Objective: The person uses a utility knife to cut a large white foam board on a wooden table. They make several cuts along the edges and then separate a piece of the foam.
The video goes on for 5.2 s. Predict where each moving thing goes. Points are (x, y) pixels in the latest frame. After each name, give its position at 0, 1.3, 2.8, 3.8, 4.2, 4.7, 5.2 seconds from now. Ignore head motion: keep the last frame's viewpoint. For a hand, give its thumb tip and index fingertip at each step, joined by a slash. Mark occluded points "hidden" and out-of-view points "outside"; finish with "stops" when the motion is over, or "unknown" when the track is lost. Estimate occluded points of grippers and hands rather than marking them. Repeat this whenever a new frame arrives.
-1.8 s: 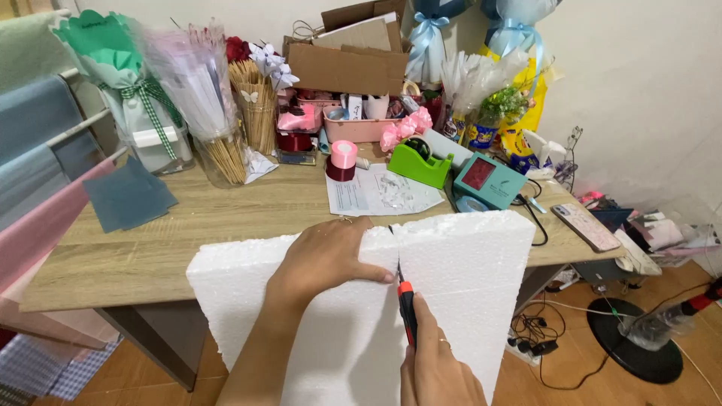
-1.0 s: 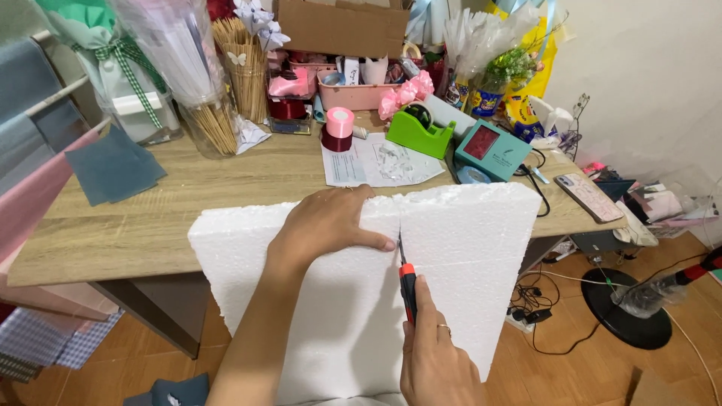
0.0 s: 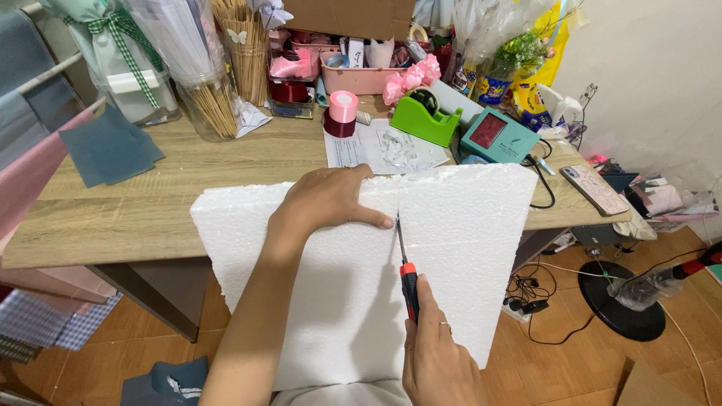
white foam board: (363, 271) (355, 269) (350, 264) (357, 280) (343, 284) (335, 287) (333, 284)
black and orange utility knife: (408, 279) (411, 273) (440, 277) (450, 268) (429, 270) (424, 280) (421, 281)
left hand: (390, 227)/(360, 197) (386, 221)/(358, 187) (376, 215)/(350, 175) (413, 254)/(367, 208) (396, 256)/(346, 209) (396, 257)/(329, 219) (389, 253)/(332, 210)
right hand: (408, 328)/(424, 277) (413, 317)/(423, 267) (450, 319)/(450, 274) (452, 302)/(456, 266) (425, 299)/(434, 259) (422, 302)/(422, 270) (414, 297)/(411, 278)

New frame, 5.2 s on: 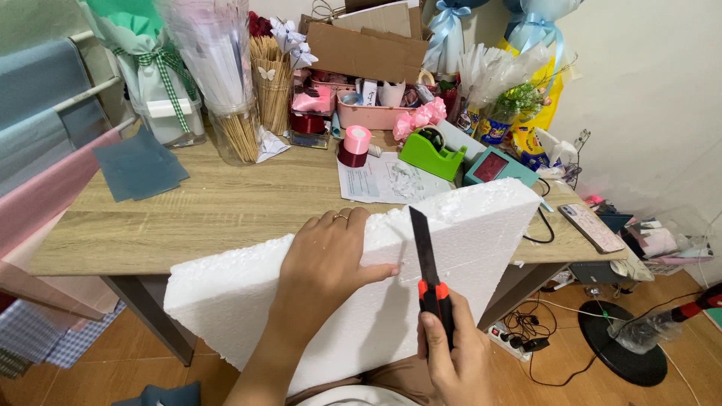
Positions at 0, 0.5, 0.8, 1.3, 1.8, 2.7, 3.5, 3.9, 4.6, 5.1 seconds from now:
black and orange utility knife: (434, 300) (440, 298) (427, 298) (424, 294) (418, 295) (419, 294) (423, 299) (433, 312) (425, 293) (414, 270)
right hand: (429, 314)/(425, 298) (435, 314)/(445, 283) (422, 316)/(430, 286) (420, 314)/(426, 285) (412, 313)/(419, 281) (412, 313)/(415, 280) (416, 319)/(422, 281) (426, 328)/(429, 292) (419, 313)/(422, 285) (406, 284)/(412, 266)

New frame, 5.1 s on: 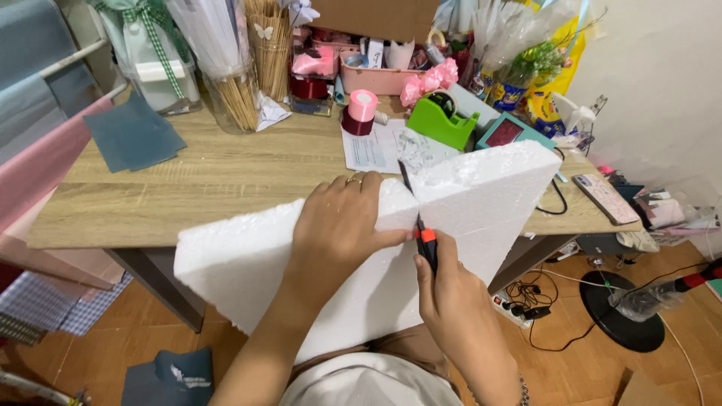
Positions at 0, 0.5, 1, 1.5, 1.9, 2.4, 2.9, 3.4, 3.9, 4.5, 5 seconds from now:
white foam board: (368, 262) (371, 255) (369, 256) (368, 256) (367, 255) (365, 254) (358, 252) (357, 251) (355, 251) (348, 245) (353, 244)
black and orange utility knife: (428, 245) (426, 257) (424, 272) (425, 278) (426, 284) (424, 290) (419, 295) (417, 296) (426, 313) (421, 244) (405, 219)
left hand: (423, 241)/(368, 202) (410, 236)/(371, 190) (406, 234)/(366, 193) (406, 234)/(367, 193) (406, 233)/(370, 189) (403, 234)/(364, 189) (397, 228)/(355, 188) (395, 226)/(354, 186) (394, 227)/(352, 186) (378, 211)/(336, 178) (391, 214)/(346, 176)
right hand: (420, 259)/(425, 241) (419, 271)/(423, 253) (417, 286)/(420, 266) (417, 291)/(421, 270) (418, 295)/(421, 274) (416, 301)/(421, 279) (411, 305)/(415, 283) (409, 308)/(414, 286) (420, 325)/(421, 302) (413, 261)/(418, 233) (397, 233)/(402, 217)

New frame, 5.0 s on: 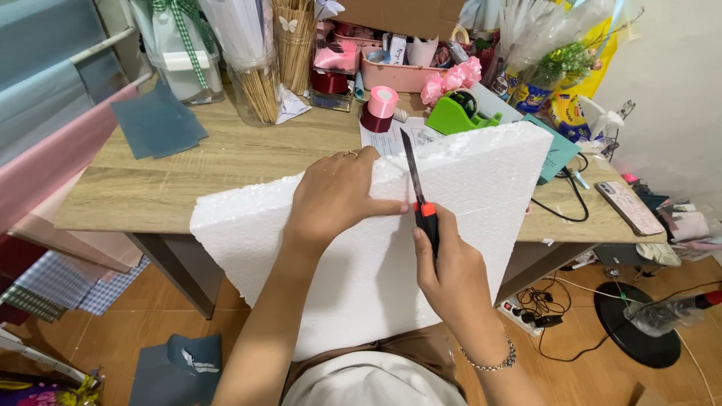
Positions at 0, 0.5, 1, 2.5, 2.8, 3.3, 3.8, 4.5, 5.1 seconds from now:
white foam board: (372, 241) (373, 241) (373, 242) (376, 246) (377, 247) (381, 249) (394, 250) (390, 249) (377, 246)
black and orange utility knife: (426, 219) (428, 214) (426, 216) (428, 229) (429, 238) (432, 251) (443, 264) (441, 282) (469, 340)
left hand: (412, 213)/(368, 172) (413, 213)/(368, 172) (412, 211)/(367, 171) (416, 221)/(371, 182) (415, 220)/(375, 179) (420, 223)/(382, 182) (434, 229)/(397, 188) (428, 225)/(392, 184) (419, 219)/(384, 174)
right hand: (418, 232)/(423, 217) (417, 227)/(423, 213) (416, 230)/(423, 216) (421, 243)/(429, 239) (422, 251)/(430, 246) (426, 263)/(431, 254) (437, 276)/(440, 264) (433, 292)/(439, 283) (461, 353)/(458, 335)

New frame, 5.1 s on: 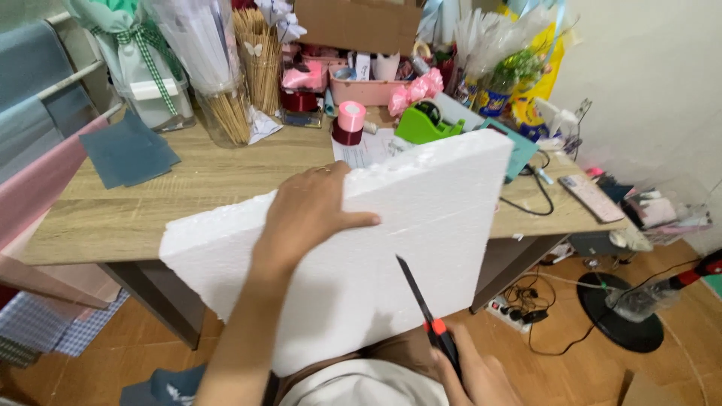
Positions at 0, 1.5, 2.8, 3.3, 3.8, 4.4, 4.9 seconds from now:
white foam board: (344, 253) (460, 236) (457, 239) (455, 234) (459, 239) (458, 238) (462, 242)
black and orange utility knife: (441, 336) (482, 192) (433, 188) (430, 183) (439, 192) (436, 192) (425, 202)
left hand: (380, 223)/(346, 183) (369, 250)/(345, 227) (369, 259)/(350, 242) (370, 257)/(353, 245) (332, 209)/(316, 185) (413, 116)/(402, 133) (402, 117)/(390, 153)
right hand: (434, 350)/(431, 333) (477, 206)/(493, 158) (429, 203)/(438, 177) (424, 199)/(432, 176) (433, 208)/(447, 185) (432, 208)/(445, 186) (420, 219)/(429, 193)

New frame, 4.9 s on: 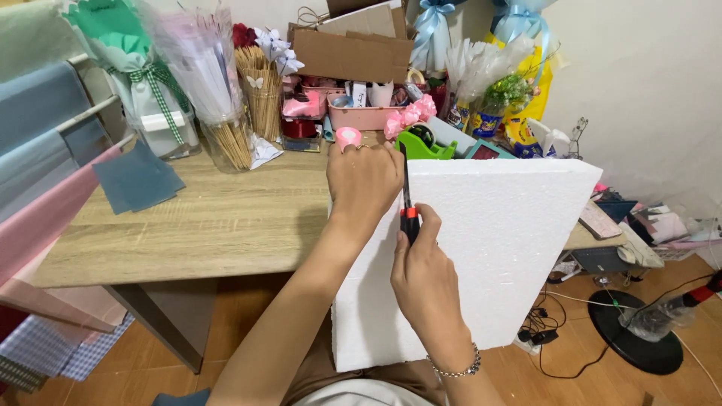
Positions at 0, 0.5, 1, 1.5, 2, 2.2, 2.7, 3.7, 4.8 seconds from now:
black and orange utility knife: (410, 221) (426, 229) (412, 206) (411, 224) (412, 235) (413, 238) (412, 246) (413, 257) (411, 273)
left hand: (387, 142)/(378, 176) (402, 144)/(389, 179) (392, 152)/(383, 169) (392, 157)/(386, 175) (395, 159)/(390, 177) (395, 159)/(391, 177) (396, 159)/(392, 176) (399, 158)/(395, 180) (398, 160)/(394, 183)
right hand: (405, 238)/(413, 213) (421, 244)/(425, 235) (411, 221)/(416, 216) (408, 239)/(413, 240) (409, 249)/(414, 250) (409, 251)/(414, 252) (408, 258)/(413, 258) (408, 268)/(414, 269) (405, 284)/(412, 283)

